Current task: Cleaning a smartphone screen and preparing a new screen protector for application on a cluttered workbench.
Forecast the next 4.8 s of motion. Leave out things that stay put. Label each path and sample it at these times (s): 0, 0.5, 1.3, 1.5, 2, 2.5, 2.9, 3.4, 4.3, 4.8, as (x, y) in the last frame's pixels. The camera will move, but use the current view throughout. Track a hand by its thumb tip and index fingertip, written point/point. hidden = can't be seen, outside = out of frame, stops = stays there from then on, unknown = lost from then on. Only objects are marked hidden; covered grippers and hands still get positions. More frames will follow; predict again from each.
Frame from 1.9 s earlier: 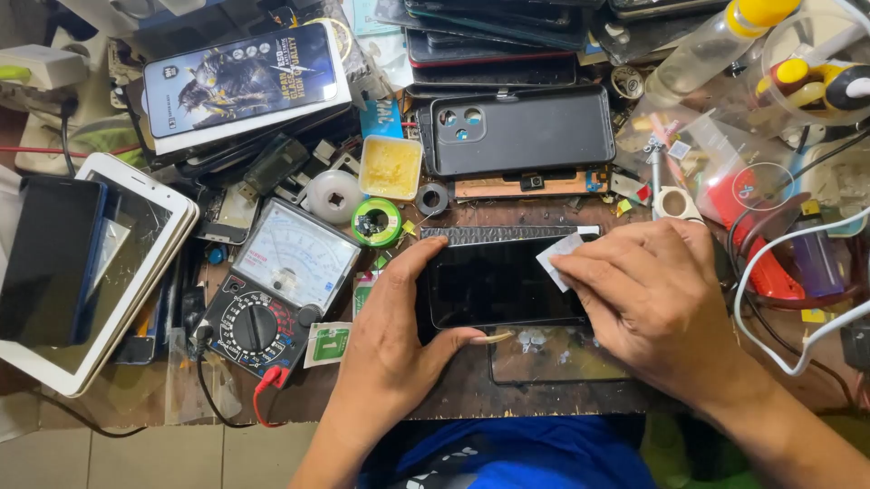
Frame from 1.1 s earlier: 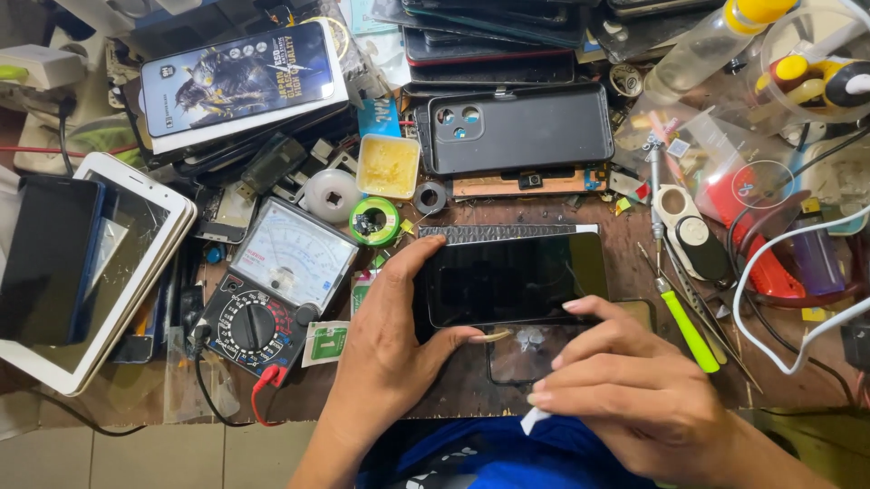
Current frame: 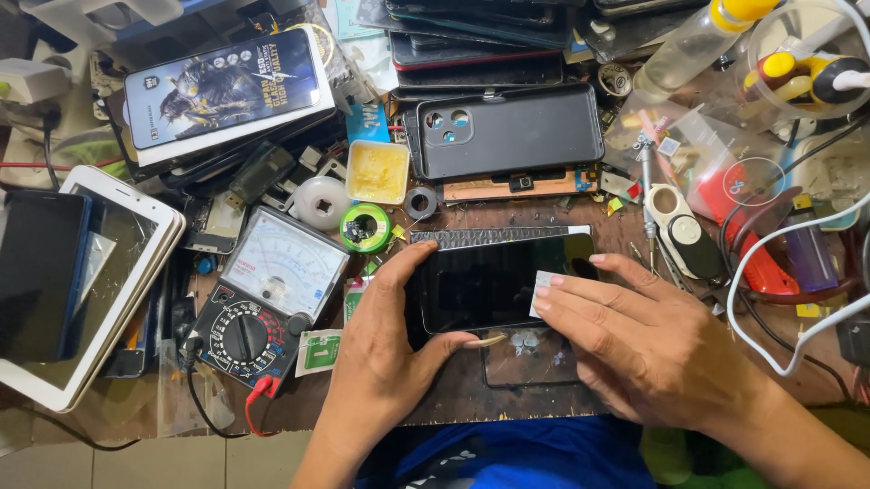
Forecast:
small white cleaning wipe: (545, 292) (535, 282) (542, 264) (551, 277) (525, 297) (564, 276) (559, 268) (537, 289) (557, 256) (537, 275)
right hand: (576, 356)/(541, 305) (574, 319)/(532, 282) (565, 303)/(536, 265) (588, 306)/(548, 274) (563, 358)/(520, 307) (597, 315)/(559, 278) (580, 313)/(553, 273) (564, 333)/(531, 293) (577, 307)/(551, 261) (569, 320)/(538, 280)

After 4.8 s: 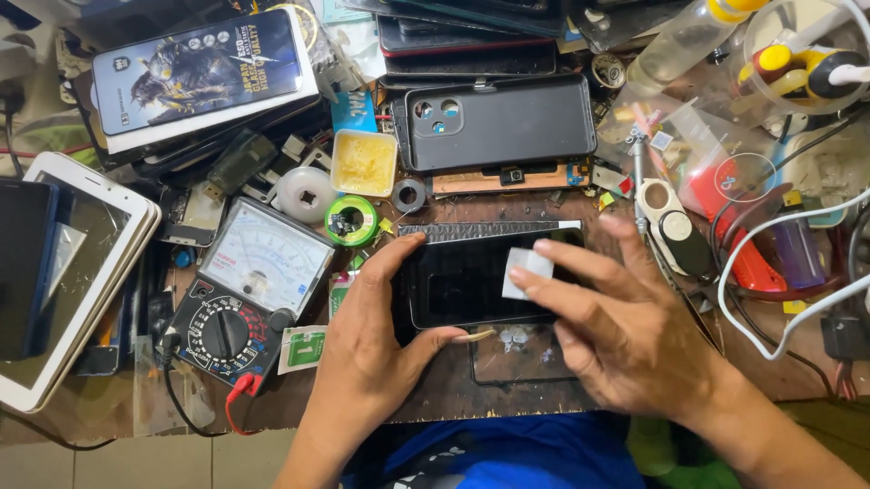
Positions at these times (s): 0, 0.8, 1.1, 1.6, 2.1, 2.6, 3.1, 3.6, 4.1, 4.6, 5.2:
small white cleaning wipe: (526, 273) (490, 291) (473, 287) (488, 252) (455, 296) (469, 264) (425, 300) (472, 272) (450, 281) (467, 307) (454, 299)
left hand: (464, 331)/(411, 240) (462, 331)/(411, 243) (462, 330)/(411, 242) (460, 330)/(410, 242) (456, 328)/(399, 240) (462, 332)/(397, 243) (449, 321)/(396, 243) (461, 332)/(398, 241) (460, 333)/(397, 241) (451, 322)/(401, 238) (461, 331)/(401, 240)
right hand: (559, 319)/(527, 278) (523, 343)/(482, 296) (511, 337)/(467, 297) (507, 305)/(478, 252) (491, 359)/(452, 312) (493, 314)/(461, 265) (462, 368)/(422, 315) (505, 314)/(465, 274) (476, 347)/(442, 293) (509, 357)/(462, 316) (483, 357)/(445, 316)

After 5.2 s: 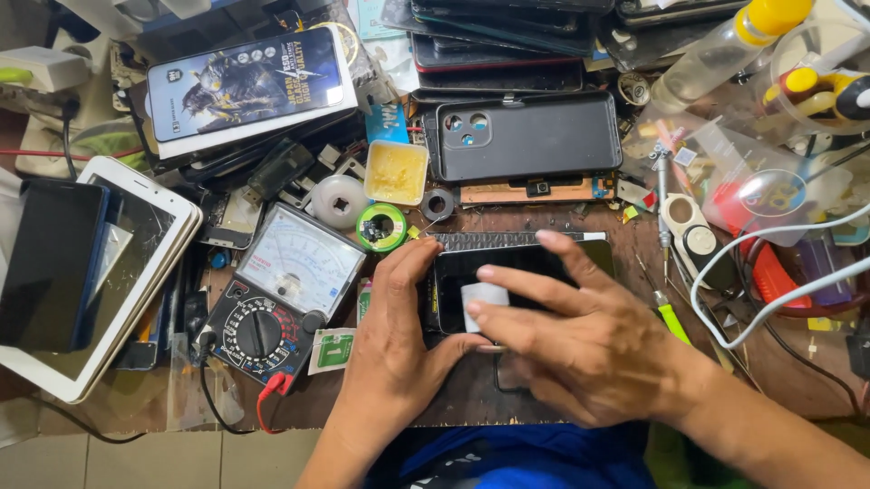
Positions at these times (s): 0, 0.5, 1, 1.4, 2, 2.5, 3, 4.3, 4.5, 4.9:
small white cleaning wipe: (484, 306) (479, 319) (505, 325) (488, 322) (524, 316) (487, 320) (478, 321) (554, 276) (591, 273) (610, 286)
left hand: (488, 337)/(433, 247) (462, 326)/(436, 248) (484, 333)/(436, 248) (467, 328)/(436, 249) (488, 334)/(435, 246) (472, 325)/(436, 248) (463, 326)/(437, 248) (490, 337)/(444, 243) (492, 330)/(461, 248) (494, 338)/(460, 261)
right hand: (513, 362)/(476, 322) (513, 372)/(472, 336) (545, 372)/(500, 336) (528, 377)/(481, 337) (554, 374)/(518, 332) (516, 379)/(477, 341) (510, 379)/(471, 339) (568, 334)/(549, 275) (604, 330)/(585, 279) (634, 351)/(617, 310)

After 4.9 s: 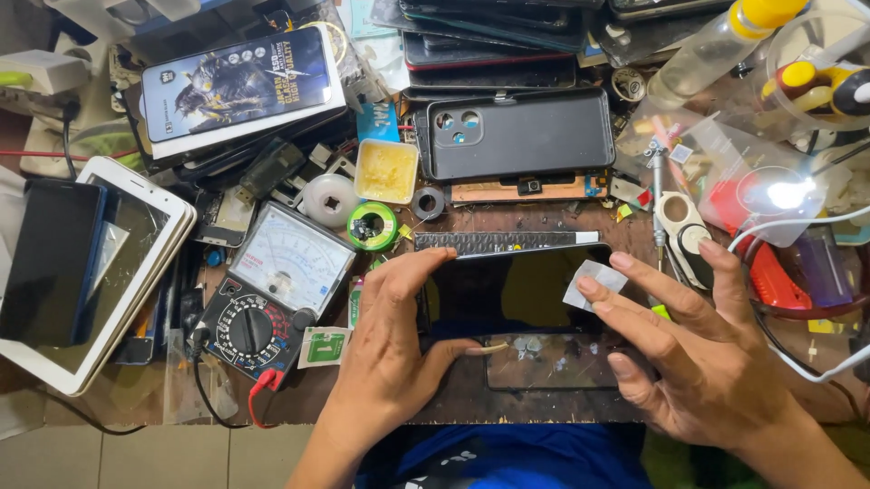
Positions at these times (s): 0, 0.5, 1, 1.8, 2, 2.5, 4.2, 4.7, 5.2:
small white cleaning wipe: (594, 285) (592, 284) (492, 280) (585, 288) (587, 305) (574, 310) (502, 143) stops
left hand: (480, 337)/(444, 260) (478, 333)/(446, 253) (477, 338)/(424, 241) (479, 343)/(415, 247) (477, 354)/(403, 268) (352, 297)/(309, 286) (304, 363)/(256, 347) (304, 366)/(273, 345) (337, 392)/(322, 336)
right hand: (617, 352)/(601, 310) (604, 339)/(598, 310) (501, 353)/(486, 288) (584, 339)/(586, 297) (591, 335)/(587, 313) (585, 307)/(611, 277) unknown

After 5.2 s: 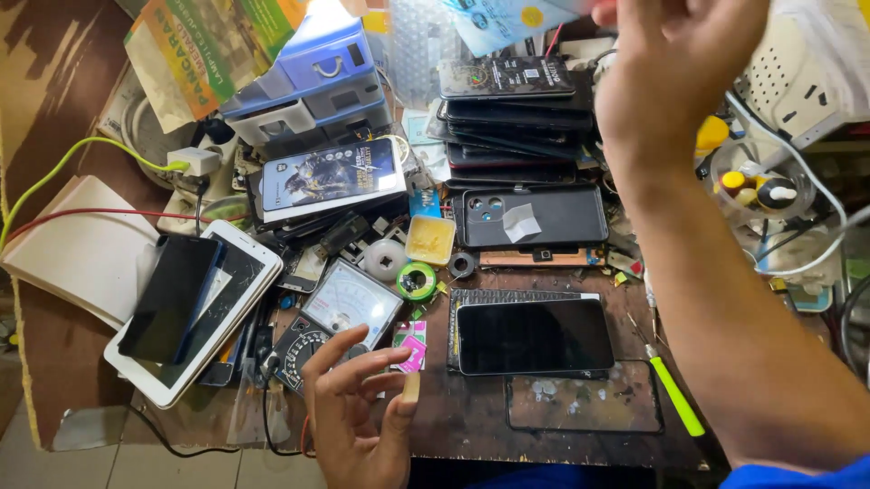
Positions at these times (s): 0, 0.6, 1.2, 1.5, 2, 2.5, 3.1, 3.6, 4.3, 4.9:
light blue screen protector box: (510, 14) (505, 384) (508, 434) (500, 403) (476, 406) (465, 404) (455, 405) (432, 394) (405, 378) (397, 421)
screen protector in white sleeve: hidden hidden hidden hidden hidden hidden hidden (576, 354) (690, 291) (592, 293)
left hand: (401, 392)/(387, 354) (504, 369)/(495, 311) (515, 444)/(511, 385) outside/(495, 343) (534, 432)/(484, 328) (525, 432)/(497, 344) (521, 425)/(513, 358) (499, 422)/(464, 330) (436, 405)/(396, 330) (382, 404)/(361, 383)
right hand: outside outside (560, 410)/(570, 352) (557, 413)/(590, 367) (533, 431)/(555, 385) (562, 407)/(557, 394) (550, 419)/(542, 403) (657, 354)/(654, 349) (704, 315)/(755, 277) (616, 319)/(648, 303)

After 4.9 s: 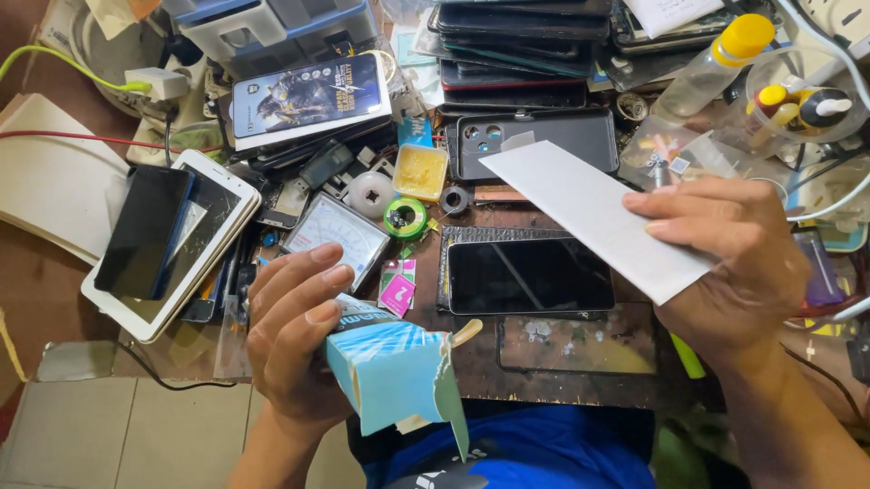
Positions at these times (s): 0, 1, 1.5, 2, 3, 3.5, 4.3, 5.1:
light blue screen protector box: (374, 353) (391, 274) (378, 269) (396, 229) (308, 362) (331, 240) (353, 237) (353, 237)
screen protector in white sleeve: (598, 217) (622, 119) (556, 130) (560, 138) stops
joined green and pink wipe packets: hidden hidden hidden hidden hidden (549, 294) (544, 268) (543, 320)
left hand: (358, 336)/(333, 312) (434, 308)/(401, 233) (425, 311)/(395, 220) (445, 216)/(504, 175) (444, 357)/(446, 281) (371, 319)/(365, 171) (521, 291)/(504, 225) (552, 283)/(560, 251)
right hand: (624, 249)/(662, 230) (665, 132)/(707, 108) (602, 154)/(633, 115) (537, 290)/(530, 267) (440, 364)/(451, 334) (560, 301)/(592, 271) (572, 276)/(600, 254) (565, 300)/(562, 287)

